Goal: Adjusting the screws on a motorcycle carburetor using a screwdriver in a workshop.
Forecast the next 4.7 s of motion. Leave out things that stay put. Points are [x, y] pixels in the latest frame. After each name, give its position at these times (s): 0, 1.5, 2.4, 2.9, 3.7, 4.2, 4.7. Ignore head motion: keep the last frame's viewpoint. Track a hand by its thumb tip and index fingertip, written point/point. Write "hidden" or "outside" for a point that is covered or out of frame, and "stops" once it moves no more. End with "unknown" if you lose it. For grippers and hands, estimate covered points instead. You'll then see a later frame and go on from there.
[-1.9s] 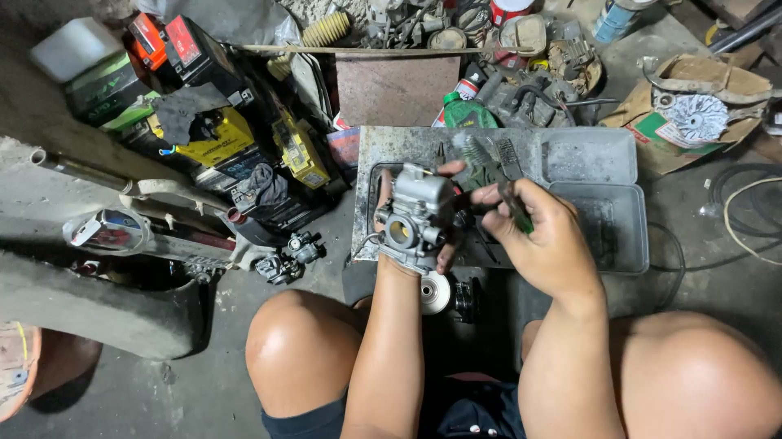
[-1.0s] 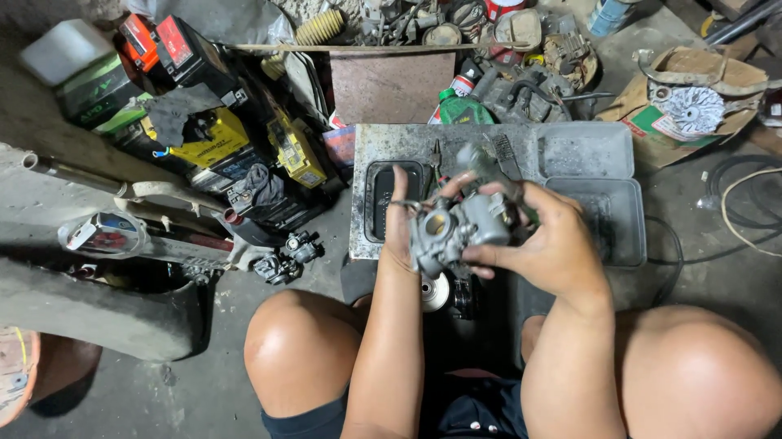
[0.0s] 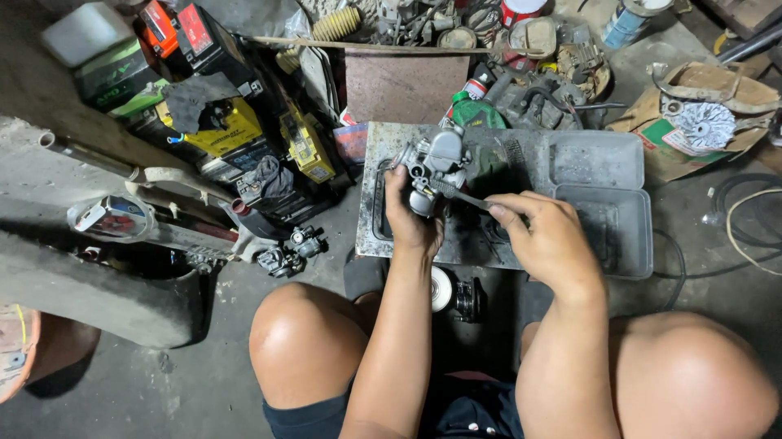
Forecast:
silver metal carburetor: [433, 168] [431, 163] [432, 164] [433, 170] [425, 169] [409, 166] [414, 163]
gray cleaning toothbrush: [474, 201] [478, 203] [456, 215] [459, 219] [459, 219] [466, 218] [457, 214]
left hand: [402, 168]/[410, 165] [403, 178]/[400, 166] [377, 174]/[406, 157] [369, 183]/[390, 166] [366, 183]/[401, 178] [364, 174]/[403, 157] [371, 171]/[430, 151]
right hand: [498, 202]/[483, 201] [503, 210]/[492, 209] [477, 217]/[464, 216] [481, 223]/[468, 222] [478, 219]/[467, 218] [487, 219]/[474, 219] [474, 216]/[465, 214]

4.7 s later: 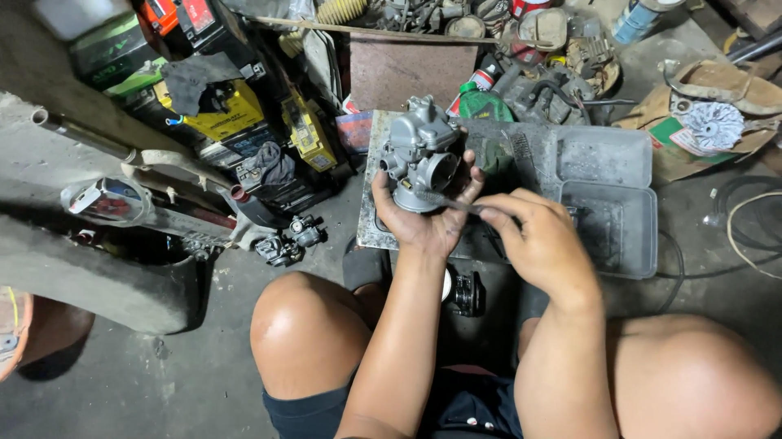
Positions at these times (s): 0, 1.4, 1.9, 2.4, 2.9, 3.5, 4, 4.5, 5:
silver metal carburetor: [422, 152] [430, 156] [444, 154] [468, 165] [497, 203] [516, 236] [517, 233] [498, 205] [478, 184]
gray cleaning toothbrush: [464, 206] [470, 199] [496, 196] [506, 200] [543, 174] [516, 197] [526, 191] [550, 174] [539, 154]
left hand: [377, 159]/[438, 141] [404, 155]/[416, 152] [411, 152]/[410, 160] [441, 150]/[433, 154] [482, 159]/[479, 169] [511, 188]/[509, 192] [489, 170]/[506, 194] [464, 156]/[504, 181] [448, 174]/[465, 129]
right hand: [482, 208]/[472, 207] [494, 208]/[483, 211] [518, 203]/[509, 200] [538, 208]/[526, 204] [539, 197]/[546, 186] [516, 241]/[530, 210] [521, 230]/[551, 212] [509, 204]/[531, 196] [503, 179]/[517, 175]

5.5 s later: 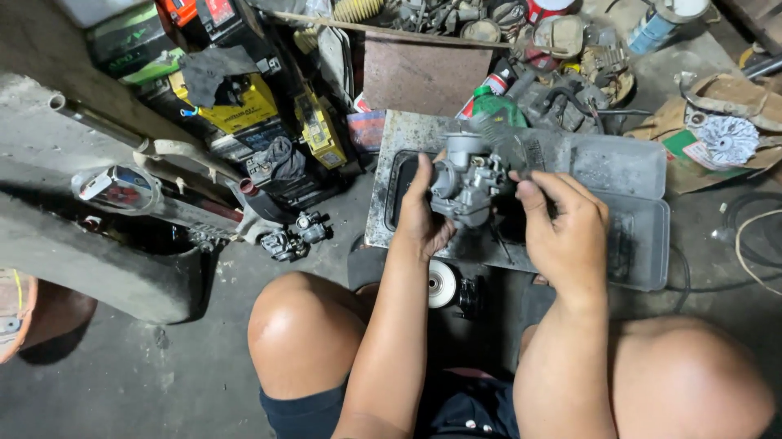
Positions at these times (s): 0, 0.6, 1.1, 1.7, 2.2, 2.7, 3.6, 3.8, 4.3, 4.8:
silver metal carburetor: [466, 179] [447, 173] [450, 171] [457, 164] [473, 153] [453, 153] [438, 150] [426, 148] [456, 164] [442, 158]
gray cleaning toothbrush: [513, 152] [494, 198] [510, 191] [499, 204] [508, 191] [500, 202] [500, 197] [525, 194] [495, 202] [496, 211]
left hand: [425, 150]/[460, 138] [411, 148]/[435, 137] [409, 146]/[432, 133] [443, 154]/[416, 123] [448, 161]/[423, 130] [431, 159]/[414, 132] [418, 159]/[396, 136] [409, 160]/[384, 143] [432, 164]/[416, 138] [412, 160]/[395, 138]
right hand: [526, 175]/[514, 175] [522, 206]/[514, 204] [536, 205]/[532, 201] [526, 215]/[520, 207] [512, 200]/[515, 200] [522, 221]/[517, 218] [524, 214]/[520, 211] [544, 212]/[545, 215] [498, 208]/[495, 207] [519, 227]/[516, 227]

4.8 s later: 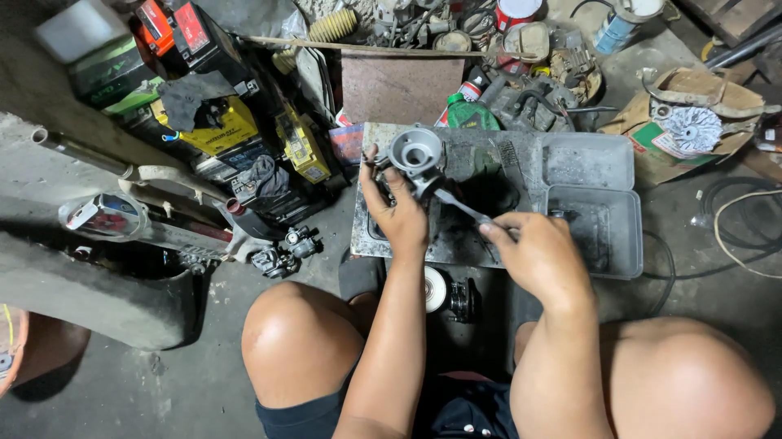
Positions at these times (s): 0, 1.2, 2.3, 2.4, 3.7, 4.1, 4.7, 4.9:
silver metal carburetor: [413, 165] [424, 166] [479, 174] [480, 178] [455, 182] [438, 179] [446, 181] [446, 180]
gray cleaning toothbrush: [469, 212] [511, 165] [521, 158] [528, 160] [497, 176] [498, 167] [478, 184] [478, 185]
left hand: [385, 169]/[367, 149] [378, 182]/[390, 155] [436, 175]/[440, 134] [415, 168]/[420, 132] [418, 145]/[439, 153] [388, 147]/[405, 158] [410, 153]/[412, 156] [410, 154]/[412, 156]
right hand: [491, 226]/[490, 226] [488, 193]/[500, 180] [488, 186]/[508, 177] [495, 184]/[510, 175] [462, 201]/[482, 184] [516, 177]/[504, 182] [498, 182]/[494, 192] [496, 184]/[493, 194]

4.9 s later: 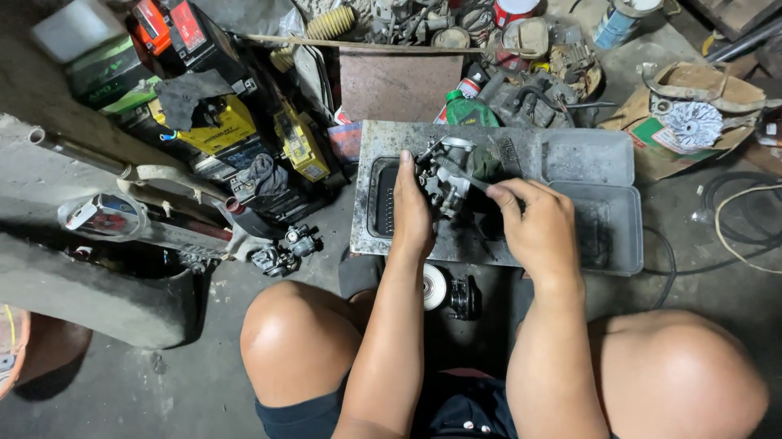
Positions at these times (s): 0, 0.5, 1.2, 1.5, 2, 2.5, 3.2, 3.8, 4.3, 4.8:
silver metal carburetor: [445, 178] [436, 174] [419, 170] [409, 171] [403, 167] [398, 174] [389, 176] [374, 175] [365, 173] [354, 172]
gray cleaning toothbrush: [477, 183] [460, 191] [451, 199] [443, 198] [433, 197] [435, 199] [428, 210] [425, 204] [441, 199] [448, 205]
left hand: [408, 152]/[410, 153] [400, 148]/[413, 137] [379, 156]/[402, 141] [373, 156]/[394, 144] [358, 163]/[381, 145] [356, 170]/[378, 144] [342, 175]/[363, 147] [332, 180]/[350, 155] [326, 179]/[345, 156] [316, 182]/[335, 152]
right hand: [495, 181]/[491, 191] [482, 193]/[475, 212] [474, 202]/[468, 220] [459, 200]/[456, 209] [454, 198]/[450, 212] [455, 200]/[449, 213] [446, 211]/[441, 226] [444, 205]/[440, 215] [463, 205]/[463, 211] [446, 211]/[446, 208]

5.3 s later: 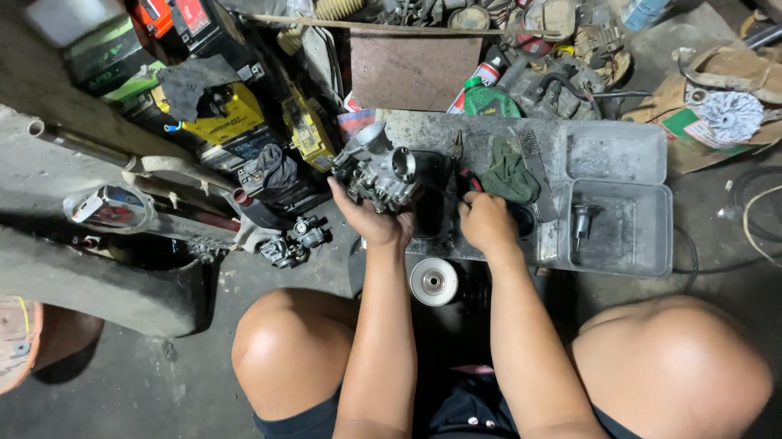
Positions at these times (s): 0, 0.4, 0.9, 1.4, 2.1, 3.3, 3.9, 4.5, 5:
silver metal carburetor: [378, 168] [378, 168] [395, 167] [393, 166] [396, 171] [405, 162] [411, 161] stops
gray cleaning toothbrush: [470, 205] [448, 183] [446, 196] [457, 196] [452, 198] [470, 193] [463, 203] [462, 199] [482, 188]
left hand: [331, 177]/[359, 147] [339, 176]/[389, 157] [356, 159]/[399, 149] [358, 165]/[405, 160] [359, 160]/[402, 148] [383, 167]/[377, 145] [397, 171]/[380, 149] [382, 161]/[385, 155] [402, 154]/[383, 154]
right hand: [463, 206]/[463, 202] [468, 176]/[468, 199] [459, 189]/[464, 205] [476, 190]/[483, 199] [465, 190]/[471, 206] [488, 189]/[501, 198] [481, 198]/[484, 220] [479, 195]/[489, 203] [502, 185]/[512, 198]

